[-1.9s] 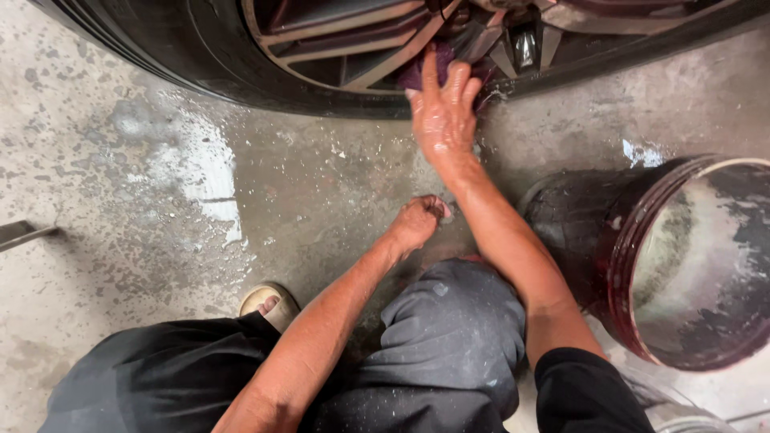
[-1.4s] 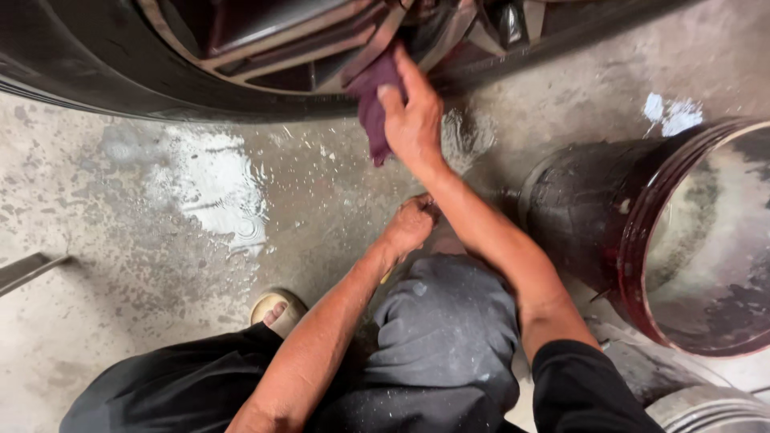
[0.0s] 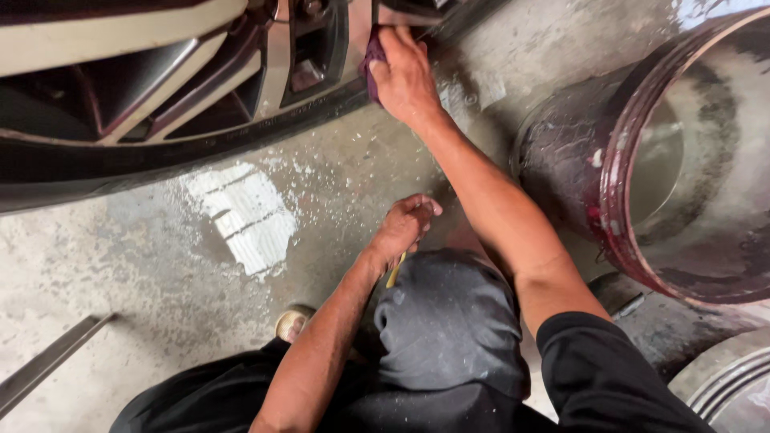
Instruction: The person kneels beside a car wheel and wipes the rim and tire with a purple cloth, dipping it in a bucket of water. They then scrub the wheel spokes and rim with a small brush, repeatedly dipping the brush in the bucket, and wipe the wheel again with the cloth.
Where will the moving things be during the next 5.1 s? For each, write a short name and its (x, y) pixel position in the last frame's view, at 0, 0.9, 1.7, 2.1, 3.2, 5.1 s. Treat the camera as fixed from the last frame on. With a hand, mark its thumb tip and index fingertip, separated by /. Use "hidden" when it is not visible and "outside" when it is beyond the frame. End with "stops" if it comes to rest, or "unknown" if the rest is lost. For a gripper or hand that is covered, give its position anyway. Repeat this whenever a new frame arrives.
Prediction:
purple cloth: (374, 63) (407, 116) hidden hidden hidden hidden
yellow toothbrush: (396, 266) (410, 240) (398, 168) (381, 175) (473, 35) hidden
left hand: (429, 209)/(439, 215) (425, 174)/(437, 178) (354, 112)/(365, 107) (335, 134)/(351, 129) (351, 127)/(368, 129) (366, 143)/(374, 149)
right hand: (376, 66)/(383, 38) (432, 110)/(447, 76) (415, 183)/(399, 134) (397, 190)/(408, 197) (478, 47)/(479, 48) outside/(490, 7)

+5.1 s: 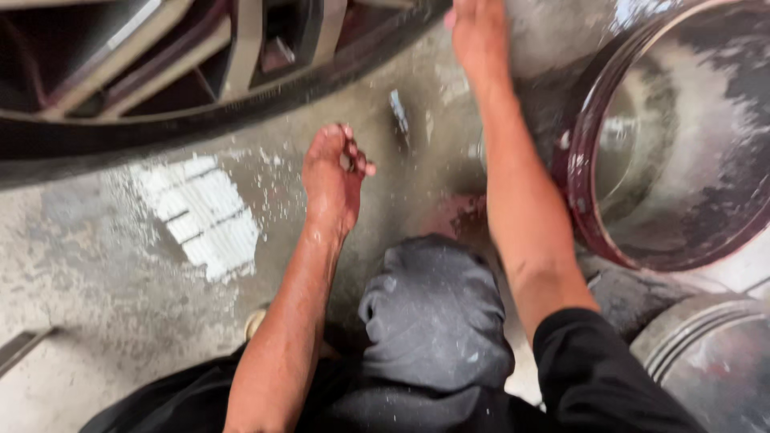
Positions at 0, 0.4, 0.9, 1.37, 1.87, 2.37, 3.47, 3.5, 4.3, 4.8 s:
left hand: (339, 129)/(347, 135) (343, 133)/(353, 139) (340, 130)/(353, 138) (354, 133)/(363, 139) (352, 131)/(362, 139) (364, 133)/(375, 142) (363, 134)/(373, 138) (362, 133)/(374, 137) (362, 130)/(373, 135) (365, 135)/(376, 140)
right hand: outside outside outside outside outside outside (377, 6)/(382, 20) (379, 5)/(383, 20) (368, 12)/(366, 22) outside

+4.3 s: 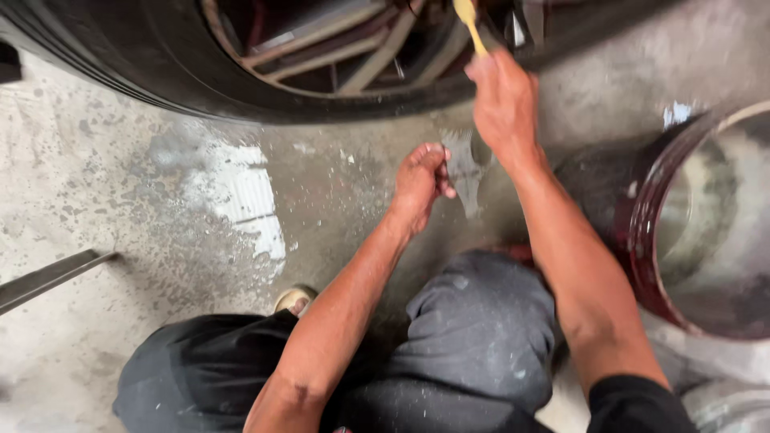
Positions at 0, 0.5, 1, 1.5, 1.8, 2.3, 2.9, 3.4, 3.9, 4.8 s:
yellow toothbrush: (476, 38) (486, 25) (497, 11) outside outside outside outside (590, 44) (527, 79) (524, 80)
left hand: (440, 150)/(448, 156) (440, 156)/(448, 162) (445, 157)/(452, 164) (447, 158)/(454, 164) (443, 155)/(451, 163) (453, 160)/(460, 167) (446, 170)/(453, 176) (453, 171)/(460, 176) (438, 170)/(444, 175) (426, 170)/(432, 177)
right hand: (483, 51)/(475, 60) (516, 8)/(512, 18) (507, 23)/(482, 60) outside/(524, 4) outside unknown

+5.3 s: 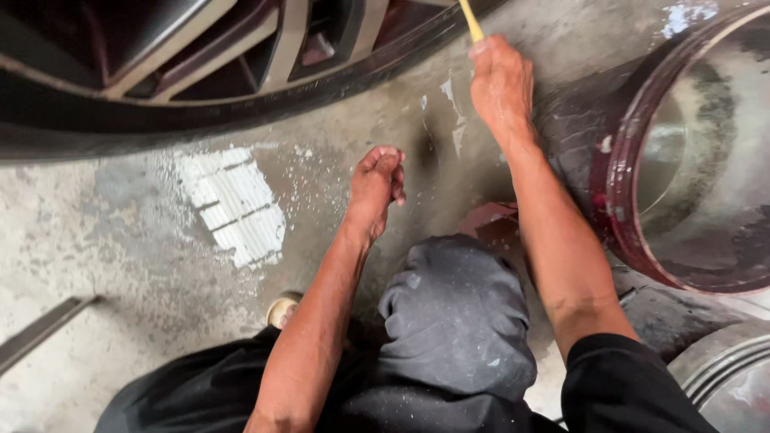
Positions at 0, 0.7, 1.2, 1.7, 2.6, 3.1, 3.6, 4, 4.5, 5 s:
yellow toothbrush: (473, 25) (497, 48) (492, 12) (430, 39) (327, 82) (331, 95) (314, 120) (271, 83) (311, 69) (226, 95)
left hand: (393, 153)/(401, 159) (393, 158)/(400, 163) (397, 163)/(405, 168) (398, 165)/(405, 168) (376, 165)/(383, 169) (383, 173)/(386, 174) (386, 175)/(392, 179) (379, 174)/(385, 179) (386, 147)/(393, 148) (392, 140)/(390, 126)
right hand: (484, 48)/(482, 52) (497, 54)/(494, 60) (496, 3)/(492, 12) (574, 21)/(580, 34) (345, 96)/(349, 103) (341, 95)/(351, 102) (324, 132)/(335, 133) (280, 103)/(278, 122) (329, 98)/(337, 98) (240, 109)/(236, 129)

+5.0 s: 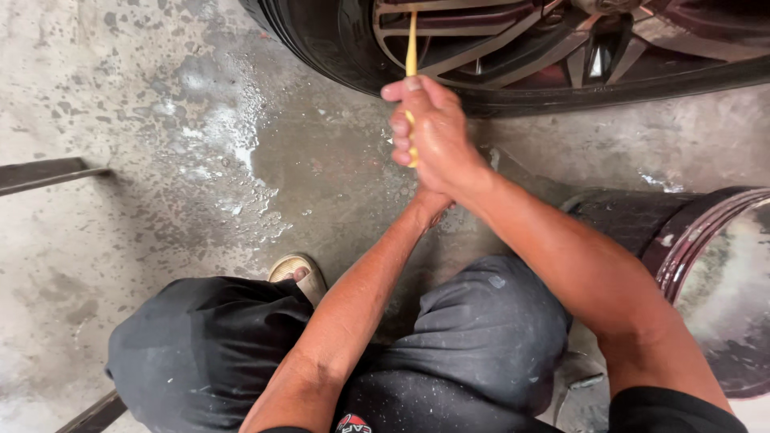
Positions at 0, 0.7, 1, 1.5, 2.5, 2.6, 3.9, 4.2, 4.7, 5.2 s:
yellow toothbrush: (411, 63) (593, 52) (577, 54) (626, 57) (668, 60) (681, 38) outside outside (718, 8) (628, 17)
left hand: (480, 169)/(479, 157) (471, 158)/(474, 159) (469, 165)/(471, 167) (462, 162)/(465, 164) (455, 168)/(456, 170) (454, 169)/(455, 172) (451, 167)/(451, 171) (452, 172)/(451, 175) stops
right hand: (415, 79)/(396, 93) (588, 77)/(590, 89) (569, 81)/(569, 89) (621, 80)/(626, 87) (657, 81)/(641, 89) (655, 72)/(647, 77) outside (769, 69)/(767, 81) (699, 42)/(677, 51) (623, 38)/(623, 50)

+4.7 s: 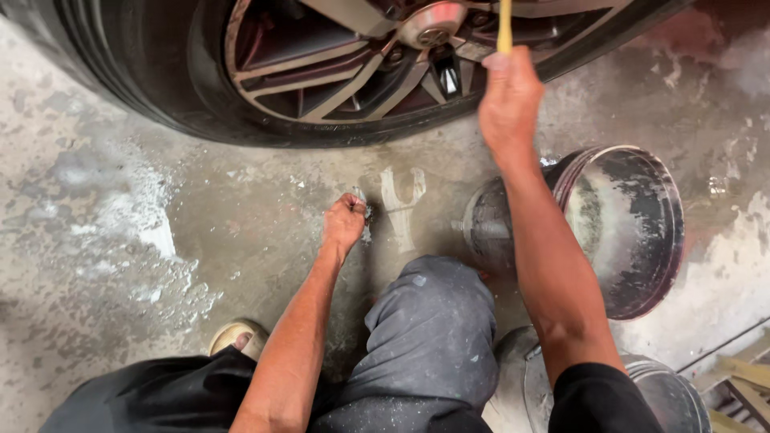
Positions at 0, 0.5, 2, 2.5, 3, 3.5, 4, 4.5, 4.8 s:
yellow toothbrush: (504, 34) (448, 50) (408, 82) (394, 92) (400, 93) (407, 95) (408, 91) (408, 86) (344, 53)
left hand: (361, 202)/(362, 205) (361, 203)/(361, 204) (352, 213)/(347, 213) (355, 213)/(351, 214) stops
right hand: (501, 59)/(492, 67) (449, 66)/(455, 73) (399, 106)/(385, 118) (403, 107)/(395, 118) unknown

